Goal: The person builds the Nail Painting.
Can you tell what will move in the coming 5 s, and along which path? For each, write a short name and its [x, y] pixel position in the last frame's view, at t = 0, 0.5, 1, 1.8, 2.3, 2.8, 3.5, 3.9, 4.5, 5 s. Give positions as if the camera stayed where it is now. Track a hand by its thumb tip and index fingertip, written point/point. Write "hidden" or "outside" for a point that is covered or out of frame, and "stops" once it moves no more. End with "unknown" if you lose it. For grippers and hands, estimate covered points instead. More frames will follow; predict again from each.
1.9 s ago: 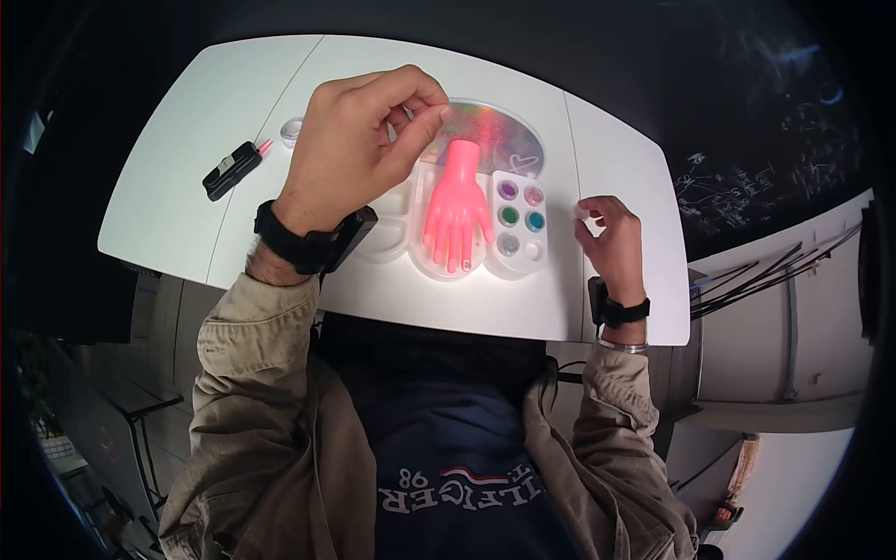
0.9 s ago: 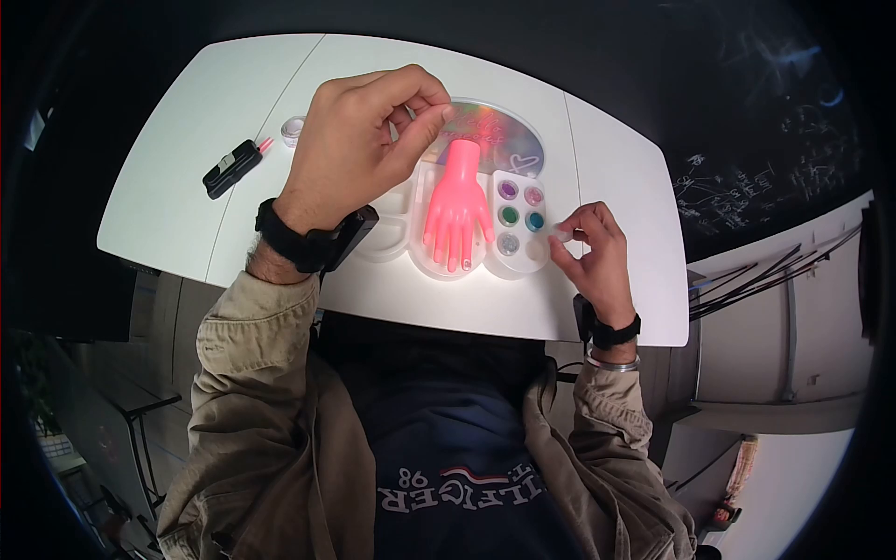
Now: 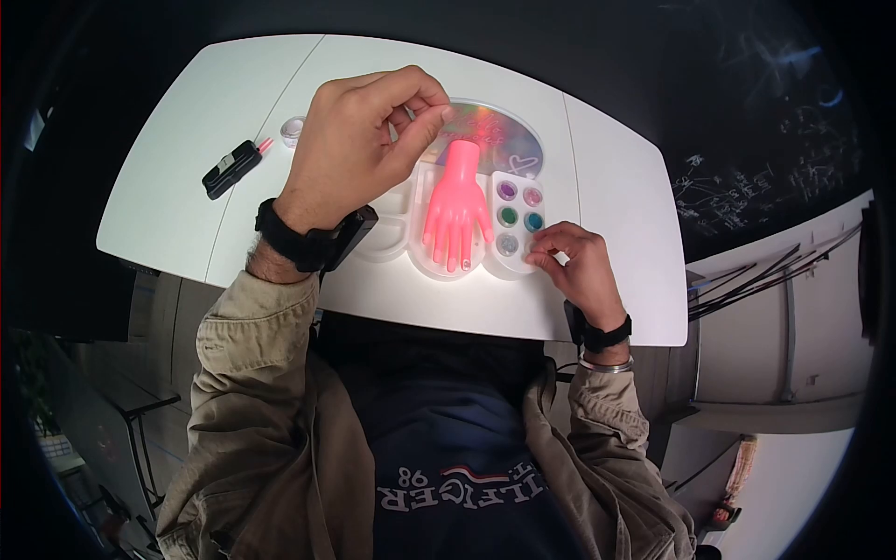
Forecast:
nail sticker sheets: hidden hidden [327, 121] [327, 121] [327, 121] [325, 128] [332, 104] [369, 82] [410, 149] [421, 151]
left hand: [444, 112]/[437, 108] [387, 94]/[381, 92] [289, 83]/[283, 81] [298, 96]/[293, 92] [319, 93]/[305, 75] [335, 120]/[314, 93] [334, 97]/[319, 72] [365, 81]/[351, 52] [405, 160]/[407, 136] [411, 158]/[420, 130]
right hand: [528, 259]/[539, 251] [537, 251]/[543, 242] [535, 252]/[543, 243] [447, 330]/[449, 322] [455, 336]/[458, 331] [454, 334]/[459, 324] [447, 331]/[452, 325] stops

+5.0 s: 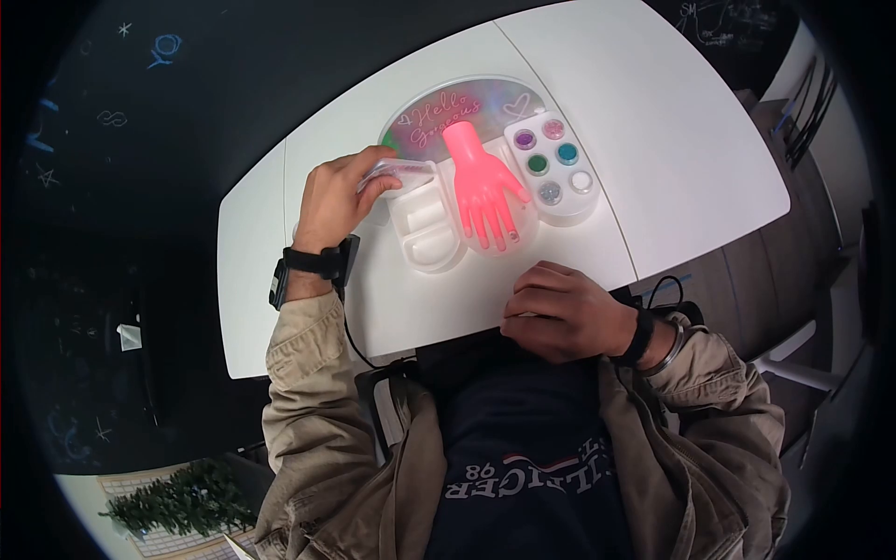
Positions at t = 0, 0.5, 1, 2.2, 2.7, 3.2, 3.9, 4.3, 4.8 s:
pink nail tools: hidden hidden hidden hidden hidden [291, 255] hidden hidden [255, 226]
left hand: [400, 182]/[389, 153] [413, 180]/[405, 147] [392, 163]/[387, 147] [374, 164]/[372, 154] [326, 173]/[325, 159] [271, 218]/[266, 213] [293, 253]/[289, 249] [285, 245]/[282, 234] [254, 212]/[254, 206]

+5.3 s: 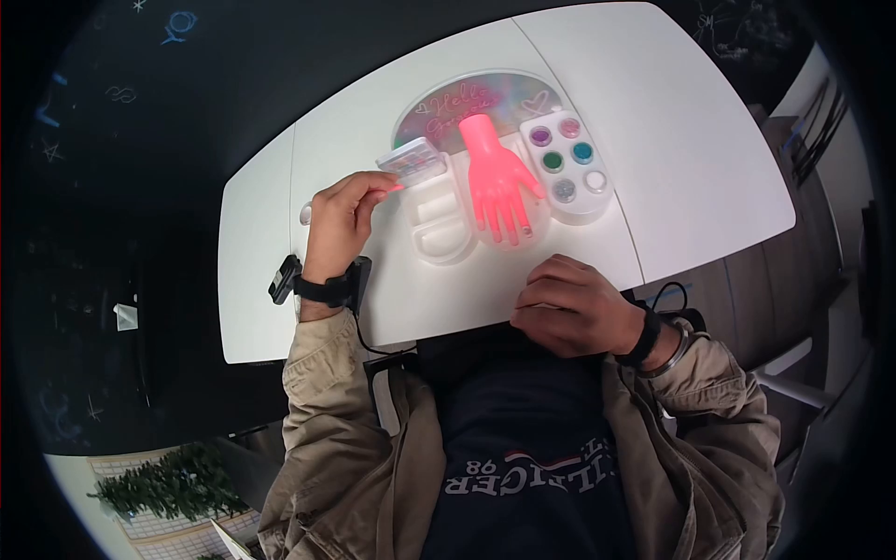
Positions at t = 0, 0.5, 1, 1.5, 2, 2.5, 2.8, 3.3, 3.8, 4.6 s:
round clear gem container: [307, 214] [307, 214] [307, 214] [307, 214] [309, 215] [312, 219] [306, 201] [430, 195] [431, 196] [442, 201]
left hand: [382, 191]/[387, 181] [394, 183]/[393, 175] [394, 184]/[390, 175] [295, 197]/[289, 190] [307, 233]/[308, 198] [312, 229]/[318, 207] [310, 212]/[316, 188] [420, 216]/[441, 197] [428, 223]/[450, 200] [435, 224]/[446, 204]

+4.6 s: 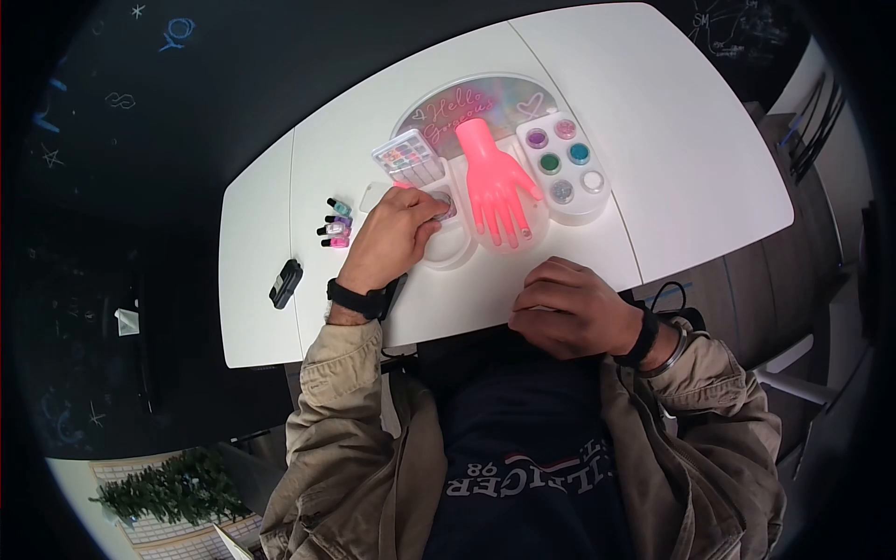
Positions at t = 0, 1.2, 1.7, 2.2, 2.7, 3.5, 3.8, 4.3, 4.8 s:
translucent square lid: [374, 196] [374, 196] [381, 202] [369, 206] [425, 209] stops
left hand: [433, 228]/[444, 209] [366, 194]/[368, 168] [384, 228]/[377, 172] [377, 224]/[358, 186] [428, 230]/[418, 191] [432, 226]/[423, 191] [431, 223]/[419, 186] [431, 225]/[419, 188] [342, 204]/[332, 195]

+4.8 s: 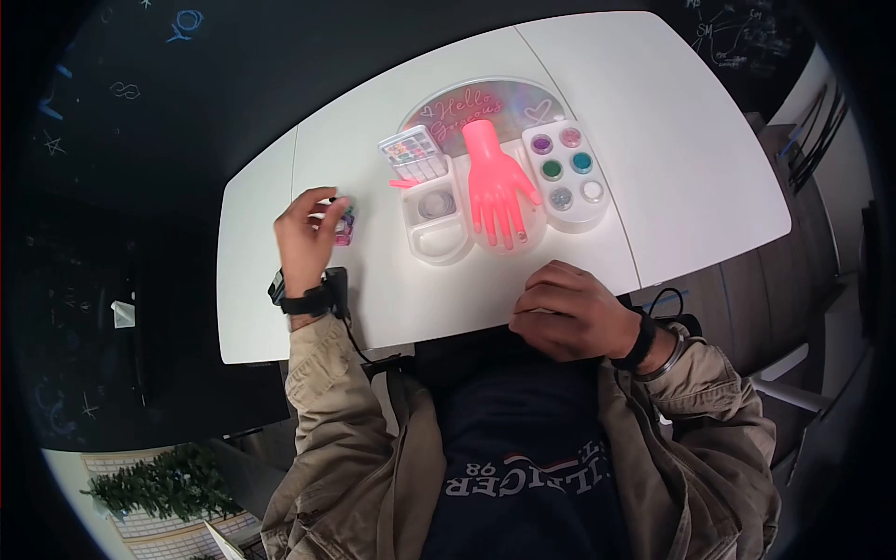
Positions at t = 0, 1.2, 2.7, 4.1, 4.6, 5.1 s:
light pink nail polish bottle: [342, 239] [342, 239] [414, 234] stops
magenta nail polish bottle: hidden hidden hidden [342, 223] [350, 203] [425, 234]
clear nail polish bottle: hidden [339, 228] hidden [371, 210] stops
left hand: [345, 202]/[335, 194] [346, 247]/[332, 235] [404, 232]/[409, 211] [337, 235]/[332, 225] [346, 212]/[336, 197] [426, 242]/[425, 216]

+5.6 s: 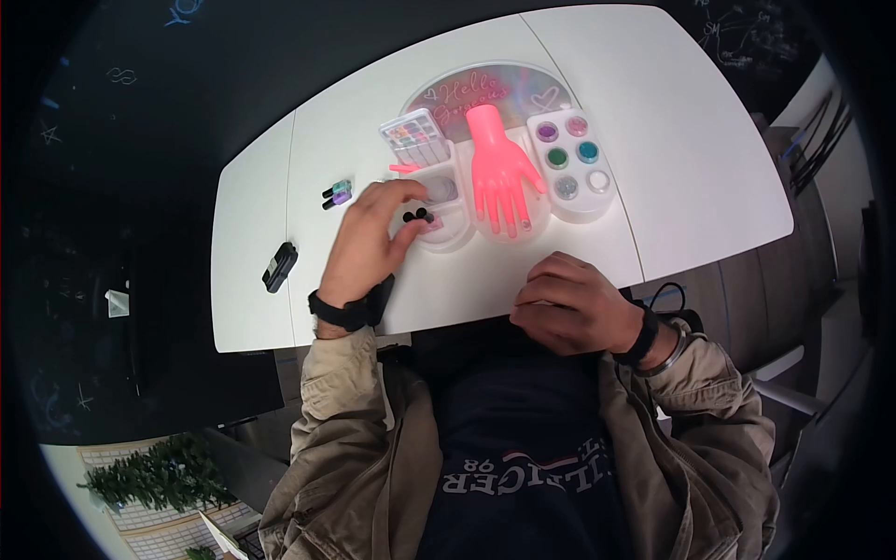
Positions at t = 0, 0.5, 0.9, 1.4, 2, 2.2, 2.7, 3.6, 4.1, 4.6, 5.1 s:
purple nail polish bottle: [337, 199] [339, 198] [339, 203] [346, 183] [434, 209] [437, 214] [440, 215] [440, 214] [440, 214] hidden hidden
teal nail polish bottle: [337, 189] [337, 189] [337, 189] [337, 189] [337, 189] [337, 189] [337, 189] [345, 196] [365, 174] [445, 211] [451, 213]
left hand: [420, 222]/[417, 191] [336, 205]/[328, 191] [338, 211]/[330, 202] [341, 194]/[334, 182] [433, 215]/[433, 190] [435, 220]/[439, 194] [436, 224]/[438, 194] [346, 209]/[341, 190] [355, 181]/[349, 164] [438, 219]/[450, 196] [443, 220]/[458, 198]

